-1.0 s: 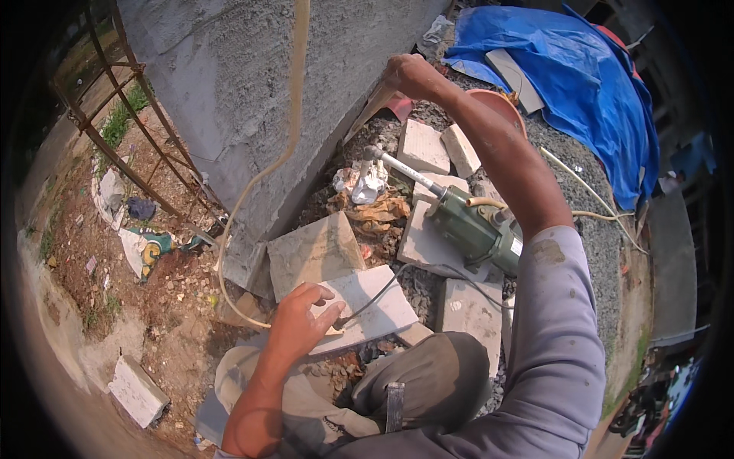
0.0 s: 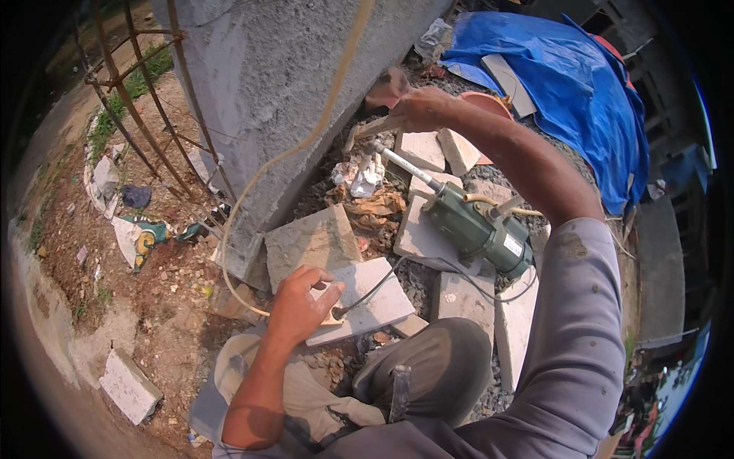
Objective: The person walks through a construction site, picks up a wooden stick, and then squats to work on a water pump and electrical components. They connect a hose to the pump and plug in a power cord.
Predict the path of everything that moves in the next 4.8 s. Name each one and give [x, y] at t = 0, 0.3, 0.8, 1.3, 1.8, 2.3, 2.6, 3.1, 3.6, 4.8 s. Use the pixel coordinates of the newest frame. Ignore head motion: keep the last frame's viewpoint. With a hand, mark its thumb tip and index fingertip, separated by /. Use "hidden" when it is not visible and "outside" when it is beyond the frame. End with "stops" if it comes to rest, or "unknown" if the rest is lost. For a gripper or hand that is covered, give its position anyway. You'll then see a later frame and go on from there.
wooden-handled hammer: [374, 127] [378, 125] [384, 121] [387, 120] [382, 114] [379, 116] [382, 117] [397, 124] [360, 235] [366, 239]
left hand: [341, 289]/[330, 281] [341, 288]/[330, 280] [339, 287]/[329, 279] [339, 287]/[327, 280] [336, 285]/[327, 278] [336, 286]/[327, 278] [340, 286]/[328, 279] [339, 284]/[327, 277] [333, 282]/[322, 277] [320, 293]/[313, 298]
right hand: [405, 128]/[399, 119] [408, 122]/[408, 122] [412, 116]/[408, 114] [413, 115]/[401, 109] [414, 115]/[400, 108] [413, 116]/[398, 108] [413, 117]/[405, 108] [419, 122]/[412, 113] [392, 243]/[384, 225] [366, 253]/[362, 240]

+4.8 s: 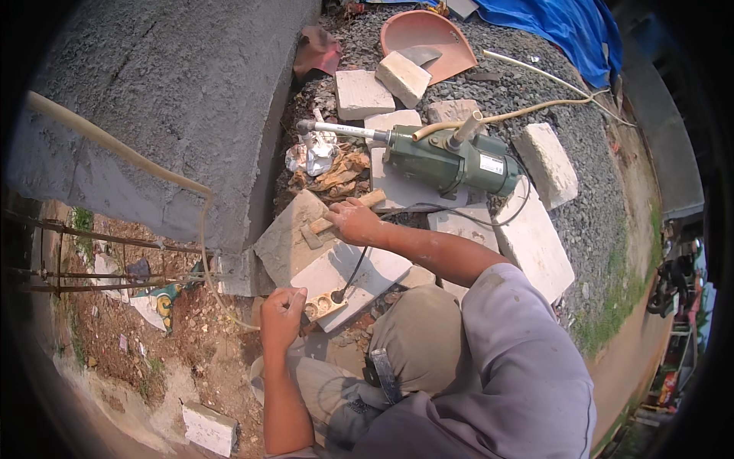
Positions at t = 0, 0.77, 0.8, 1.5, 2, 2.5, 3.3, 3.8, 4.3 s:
left hand: [302, 296]/[301, 302] outside outside outside outside [67, 410]/[70, 412] unknown
right hand: [339, 231]/[331, 220] [463, 358]/[464, 355] [465, 361]/[467, 356] [402, 359]/[402, 346] [195, 380]/[198, 367] [37, 270]/[44, 266] [50, 290]/[56, 289] [22, 202]/[24, 201] [46, 201]/[49, 201]

